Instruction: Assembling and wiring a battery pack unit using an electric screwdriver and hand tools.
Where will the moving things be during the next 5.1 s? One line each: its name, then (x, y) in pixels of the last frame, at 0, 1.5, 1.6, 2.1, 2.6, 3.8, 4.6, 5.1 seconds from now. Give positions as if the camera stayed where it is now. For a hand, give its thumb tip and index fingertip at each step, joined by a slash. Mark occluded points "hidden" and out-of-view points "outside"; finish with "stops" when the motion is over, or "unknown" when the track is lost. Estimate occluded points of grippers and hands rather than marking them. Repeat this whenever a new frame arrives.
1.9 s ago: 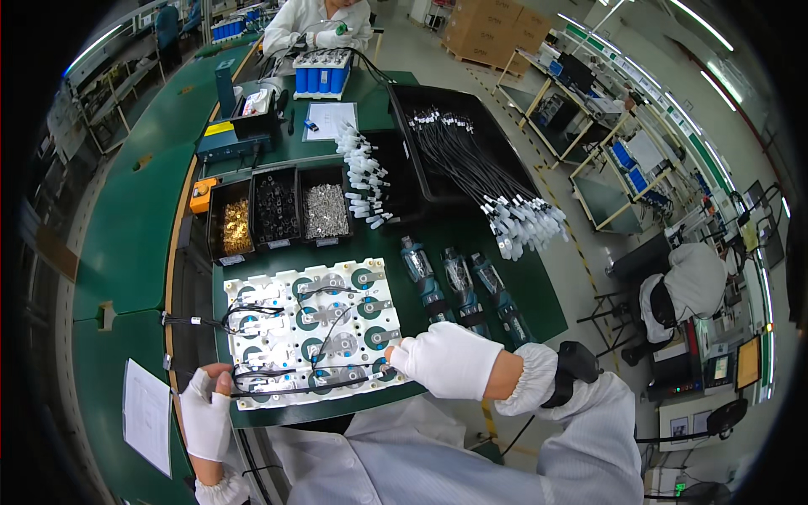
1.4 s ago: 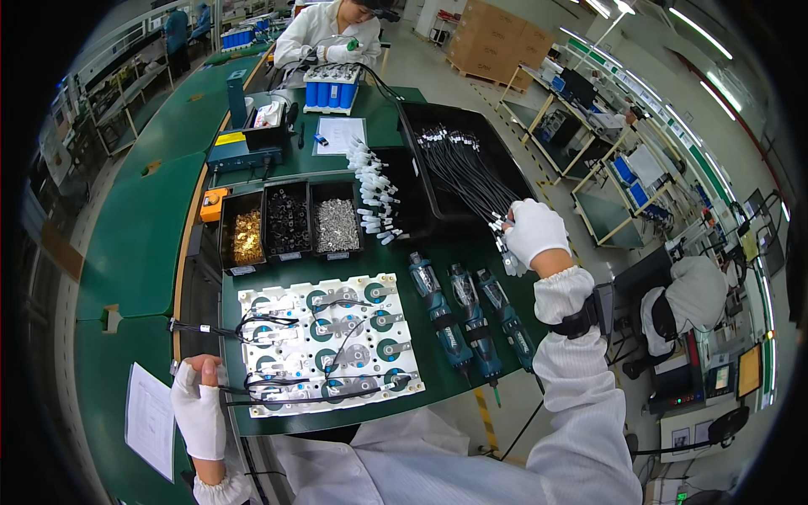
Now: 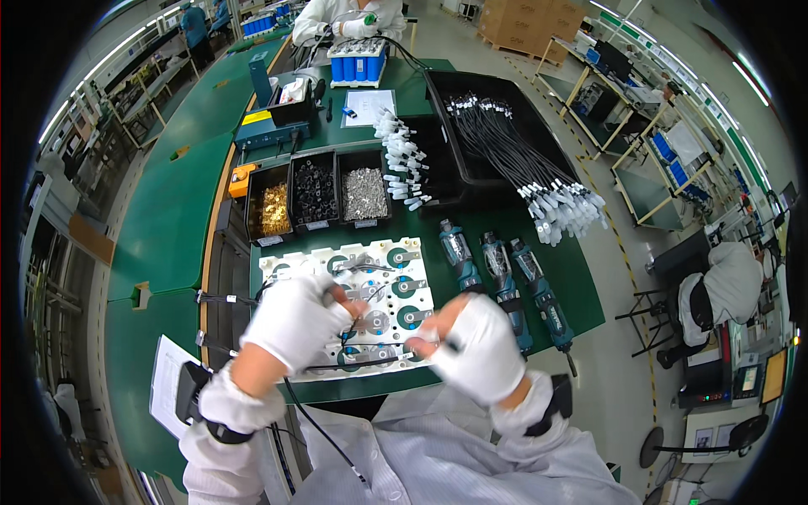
black cable with ring terminal: (290, 389) (358, 314) (358, 314) (353, 295) (381, 306) (318, 327) (285, 331) (300, 332)
left hand: (359, 308)/(338, 310) (399, 315)/(390, 315) (397, 313)/(390, 314) (389, 284)/(387, 277) (377, 305)/(387, 297) (306, 307)/(312, 298) (384, 334)/(393, 317) (412, 330)/(413, 317)
right hand: (416, 346)/(429, 336) (425, 305)/(420, 297) (425, 304)/(419, 297) (424, 299)/(419, 287) (444, 305)/(425, 298) (440, 317)/(438, 311) stops

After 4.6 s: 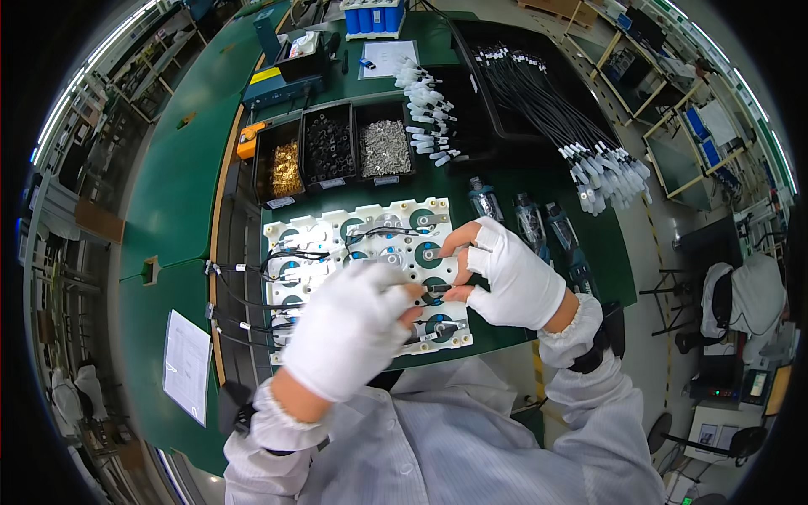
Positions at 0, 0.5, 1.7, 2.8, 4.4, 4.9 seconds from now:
teal electric screwdriver: (486, 205) (486, 205) (637, 270) (639, 310) (464, 214) (464, 214)
black cable with ring terminal: (290, 307) (306, 307) (321, 303) (325, 298) stops
left hand: (398, 312)/(408, 293) (430, 305)/(432, 291) (432, 299)/(431, 295) (447, 333)/(443, 319) unknown
right hand: (456, 297)/(464, 284) (456, 294)/(461, 283) (657, 327)/(553, 270) (595, 399)/(513, 312) (443, 255)/(456, 247) (444, 253)/(453, 250)

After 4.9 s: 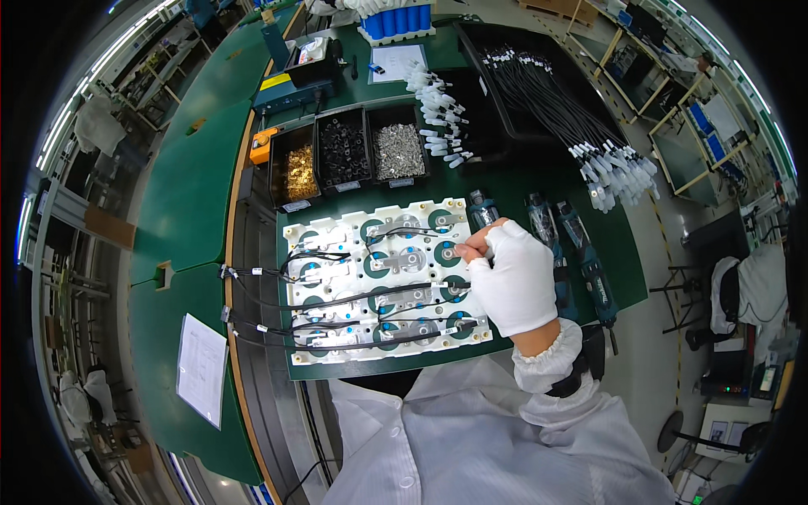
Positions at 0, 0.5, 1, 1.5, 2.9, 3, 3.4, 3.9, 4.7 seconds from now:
black cable with ring terminal: hidden hidden (322, 355) (335, 335) (352, 330) (353, 332) (355, 329) (352, 346) (389, 249)
right hand: (465, 252)/(473, 249) (372, 397)/(367, 396) (387, 454)/(393, 442) (458, 248)/(456, 234) (470, 241)/(466, 234) (480, 233)/(478, 221) (459, 242)/(457, 231) (460, 224)/(454, 221) (459, 243)/(457, 231)

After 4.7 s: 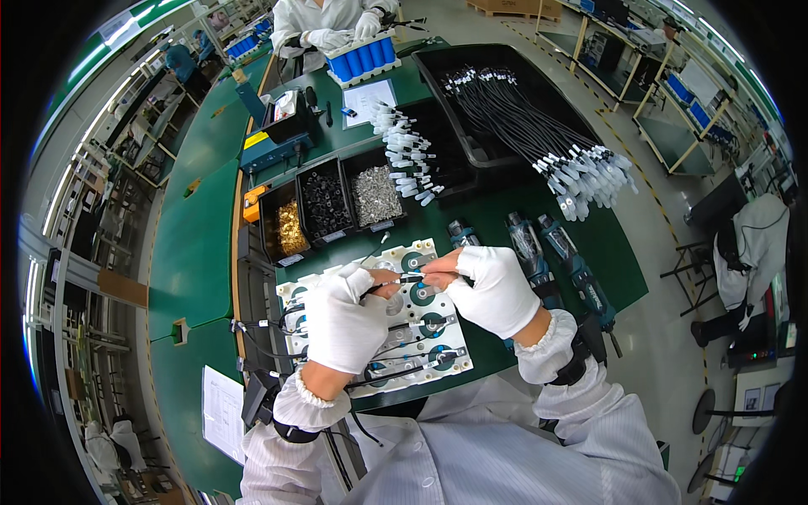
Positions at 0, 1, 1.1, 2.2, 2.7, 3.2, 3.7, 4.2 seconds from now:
black cable with ring terminal: (366, 297) (333, 322) (327, 322) (340, 321) (346, 323) stops
left hand: (384, 288)/(389, 279) (315, 335)/(320, 326) (294, 337)/(298, 331) (275, 337)/(274, 337) (118, 365)/(114, 346) (109, 448)/(100, 454) (141, 427)/(130, 426) (77, 407)/(73, 385)
right hand: (432, 280)/(429, 270) (452, 292)/(450, 289) (451, 293)/(450, 290) (441, 293)/(441, 285) (463, 274)/(466, 273) (460, 315)/(464, 314) (476, 327)/(474, 312) (488, 279)/(481, 267)

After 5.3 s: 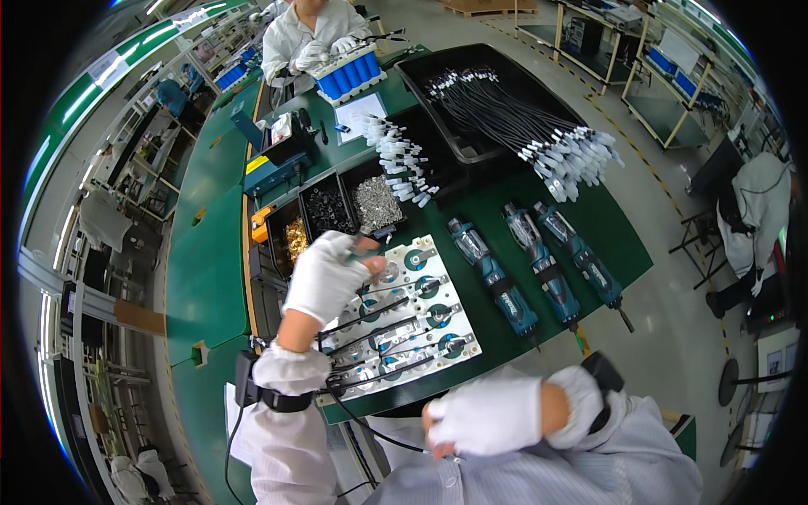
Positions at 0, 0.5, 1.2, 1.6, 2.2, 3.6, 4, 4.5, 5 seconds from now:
black cable with ring terminal: (347, 410) (341, 413) (345, 416) (347, 418) (347, 419) (337, 288) (320, 298) (321, 283) (325, 283)
left hand: (380, 263)/(371, 255) (400, 258)/(390, 249) (400, 259)/(395, 255) (387, 253)/(386, 248) (392, 257)/(395, 249) (283, 304)/(287, 320) (221, 342)/(230, 340) outside (452, 502)/outside
right hand: (448, 448)/(446, 446) (419, 236)/(412, 231) (432, 255)/(416, 244) (424, 246)/(420, 235) (431, 244)/(416, 234) (440, 253)/(441, 244) (442, 247)/(435, 243) (440, 240)/(439, 234) (439, 239)/(442, 236)

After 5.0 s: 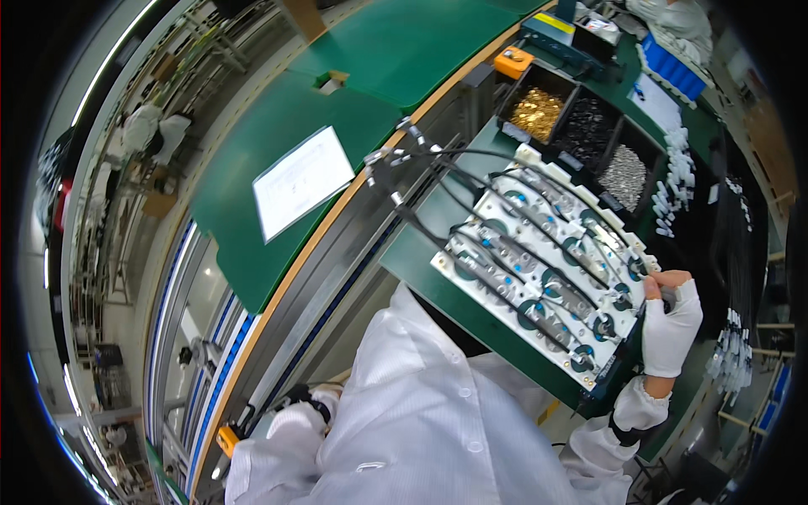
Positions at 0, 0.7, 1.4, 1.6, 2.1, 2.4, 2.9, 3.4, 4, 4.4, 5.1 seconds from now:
teal electric screwdriver: (612, 372) (612, 372) (612, 372) (612, 372) (732, 372) hidden (781, 297) (781, 295) hidden (783, 323) hidden
black cable with ring terminal: (543, 174) (522, 153) (564, 182) (563, 178) (564, 180) (562, 179) (557, 176) (553, 173) (569, 183) stops
left hand: (351, 399)/(346, 401) (642, 269)/(651, 262) (634, 277)/(629, 264) (638, 280)/(631, 267) (632, 276)/(633, 272) (634, 282)/(631, 272) (633, 277)/(632, 271) (636, 278)/(635, 264) (636, 299)/(638, 283) (624, 302)/(625, 293) (495, 141)/(505, 129)
right hand: (651, 280)/(656, 283) (655, 302)/(655, 288) (648, 296)/(655, 298) (627, 348)/(646, 354) (665, 393)/(682, 362) (760, 373)/(741, 303) (739, 321)/(706, 269) (745, 325)/(710, 273) (760, 348)/(719, 287) (735, 358)/(698, 297) (759, 341)/(765, 281)

